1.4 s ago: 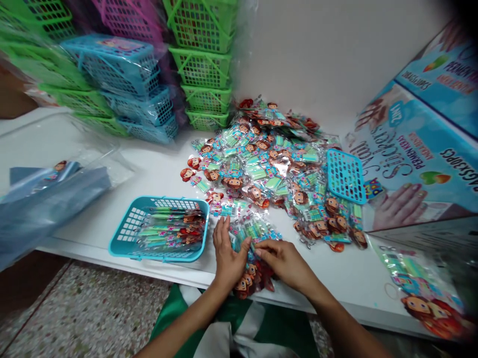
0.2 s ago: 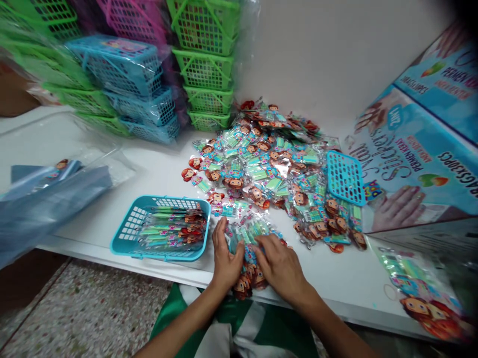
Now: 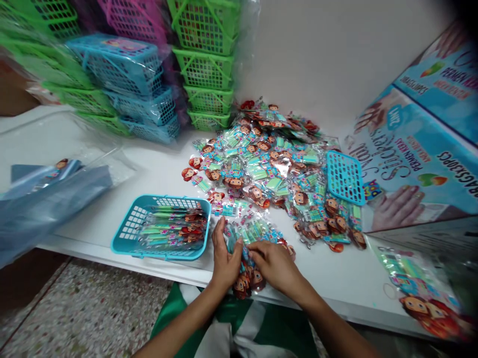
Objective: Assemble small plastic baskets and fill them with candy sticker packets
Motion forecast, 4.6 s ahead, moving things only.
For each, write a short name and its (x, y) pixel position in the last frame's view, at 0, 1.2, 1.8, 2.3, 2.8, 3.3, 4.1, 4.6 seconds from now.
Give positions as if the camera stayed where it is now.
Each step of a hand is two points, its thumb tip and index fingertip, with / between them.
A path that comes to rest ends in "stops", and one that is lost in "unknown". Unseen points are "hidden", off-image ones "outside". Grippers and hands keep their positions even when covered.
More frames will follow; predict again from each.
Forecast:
left hand: (238, 240)/(224, 219) (233, 239)/(221, 220) (231, 239)/(220, 221) (233, 239)/(219, 222) (226, 242)/(216, 223) (224, 248)/(215, 223) (227, 234)/(213, 221) (234, 253)/(219, 230)
right hand: (251, 252)/(245, 250) (252, 246)/(252, 244) (245, 248)/(244, 250) (241, 257)/(234, 260) (247, 248)/(241, 249) (243, 249)/(242, 249) (244, 245)/(241, 245) (243, 249)/(240, 243)

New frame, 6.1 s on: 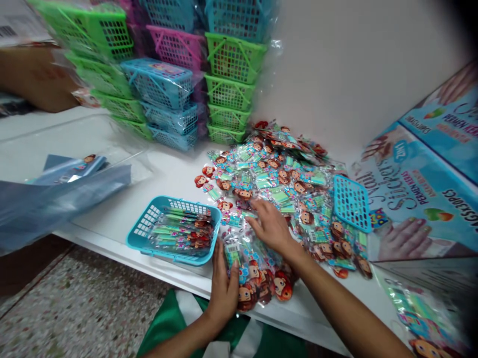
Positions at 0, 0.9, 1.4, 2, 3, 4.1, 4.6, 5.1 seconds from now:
brown-haired character candy packet: hidden hidden (261, 209) (240, 275) hidden hidden hidden hidden
brown-haired character candy packet: hidden hidden hidden hidden hidden (245, 200) (244, 190) (246, 209)
right hand: (248, 220)/(248, 207) (252, 306)/(245, 295) (253, 193)/(248, 193) (254, 299)/(249, 290) (244, 194)/(240, 188) (241, 204)/(240, 195) (248, 184)/(245, 185) (255, 201)/(250, 208)

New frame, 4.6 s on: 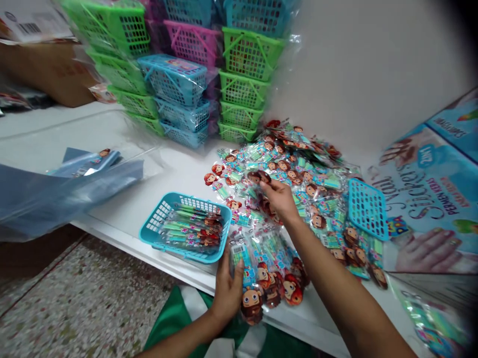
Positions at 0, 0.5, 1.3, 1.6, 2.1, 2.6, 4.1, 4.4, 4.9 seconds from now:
fanned batch of candy sticker packets: (267, 268) (268, 271) (265, 273) (267, 276) (272, 265) (275, 272) (295, 217) (296, 218) (291, 230)
brown-haired character candy packet: (255, 189) (256, 209) hidden hidden hidden hidden hidden hidden hidden
brown-haired character candy packet: hidden hidden (251, 206) (262, 231) (246, 275) (261, 278) hidden hidden hidden
left hand: (240, 262)/(230, 240) (241, 262)/(231, 240) (241, 261)/(231, 241) (242, 262)/(229, 239) (245, 263)/(227, 238) (256, 260)/(240, 236) (273, 239)/(270, 217) (274, 237)/(277, 231) (276, 261)/(275, 255)
right hand: (260, 183)/(256, 185) (267, 201)/(261, 208) (250, 203)/(262, 189) (255, 226)/(259, 208) (254, 274)/(254, 243) (291, 246)/(290, 249) (293, 231)/(286, 225) (290, 233)/(285, 222) (287, 248)/(274, 251)

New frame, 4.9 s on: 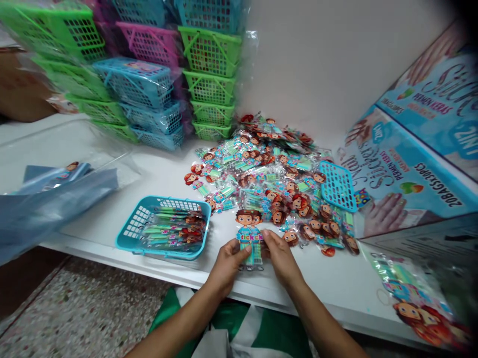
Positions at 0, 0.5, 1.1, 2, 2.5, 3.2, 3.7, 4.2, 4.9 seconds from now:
stack of candy sticker packets: (249, 242) (232, 251) (242, 263) (239, 262) (241, 260) (246, 270) (245, 269) (243, 282) (229, 264)
brown-haired character candy packet: hidden hidden hidden (266, 191) (266, 261) (252, 270) hidden hidden hidden
left hand: (253, 246)/(254, 241) (243, 259)/(244, 248) (247, 265)/(250, 259) (246, 265)/(249, 260) (233, 246)/(253, 255) (251, 278)/(254, 272) (246, 267)/(254, 263) (245, 287)/(252, 270) (237, 271)/(235, 261)
right hand: (262, 232)/(253, 237) (254, 222)/(255, 209) (256, 272)/(242, 266) (273, 196)/(274, 191) (267, 240)/(267, 245) (264, 224)/(261, 218) (256, 277)/(261, 276) (252, 267)/(258, 238) (235, 190)/(230, 185)

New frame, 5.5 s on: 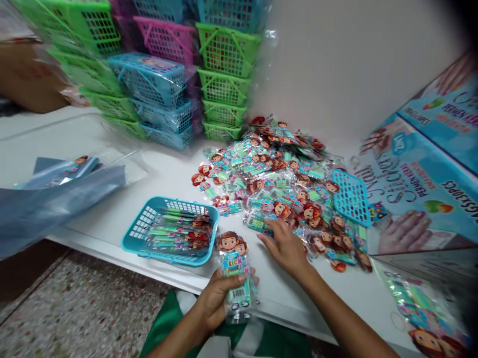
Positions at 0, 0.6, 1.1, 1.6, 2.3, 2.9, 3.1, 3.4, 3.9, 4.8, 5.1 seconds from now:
stack of candy sticker packets: (237, 276) (245, 281) (240, 280) (244, 287) (242, 286) (245, 289) (243, 289) (240, 286) (241, 286) (244, 286) (247, 291)
red-haired girl candy packet: hidden hidden (267, 214) (245, 282) (242, 283) hidden hidden hidden hidden hidden hidden
brown-haired character candy packet: hidden hidden hidden hidden (268, 221) (249, 285) (246, 286) (240, 283) hidden hidden hidden
left hand: (247, 277)/(249, 268) (239, 271)/(251, 269) (244, 278)/(251, 268) (243, 274)/(253, 270) (245, 277)/(253, 273) (245, 282)/(252, 272) (246, 293)/(253, 278) (238, 286)/(254, 278) (240, 278)/(251, 272) (237, 273)/(251, 273) (249, 298)/(255, 278)
right hand: (261, 236)/(261, 227) (261, 296)/(243, 290) (264, 222)/(264, 210) (261, 306)/(246, 303) (264, 232)/(262, 221) (258, 295)/(247, 291) (256, 248)/(247, 240) (263, 221)/(261, 218) (255, 292)/(242, 286) (260, 301)/(240, 292) (258, 230)/(258, 223)

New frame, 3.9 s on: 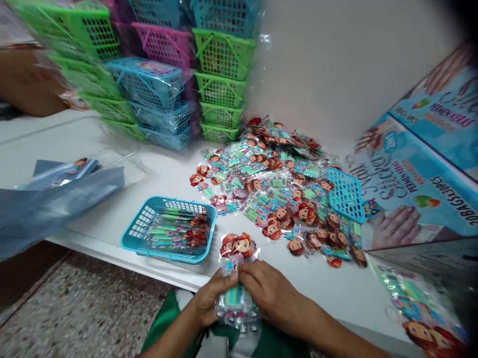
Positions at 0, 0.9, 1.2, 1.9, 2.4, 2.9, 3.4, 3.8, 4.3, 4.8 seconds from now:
brown-haired character candy packet: hidden hidden hidden hidden hidden hidden (267, 216) (253, 277) (256, 276) hidden
brown-haired character candy packet: hidden hidden hidden hidden hidden hidden hidden hidden (266, 212) (253, 258)
left hand: (238, 274)/(248, 268) (235, 269)/(248, 269) (246, 293)/(252, 274) unknown
right hand: (252, 287)/(239, 281) (256, 295)/(237, 286) (255, 228)/(256, 221) (254, 284)/(245, 281) (264, 212)/(261, 207) (256, 261)/(244, 251) (268, 224)/(264, 224) (250, 276)/(250, 278) (253, 227)/(254, 220) (267, 253)/(261, 253)

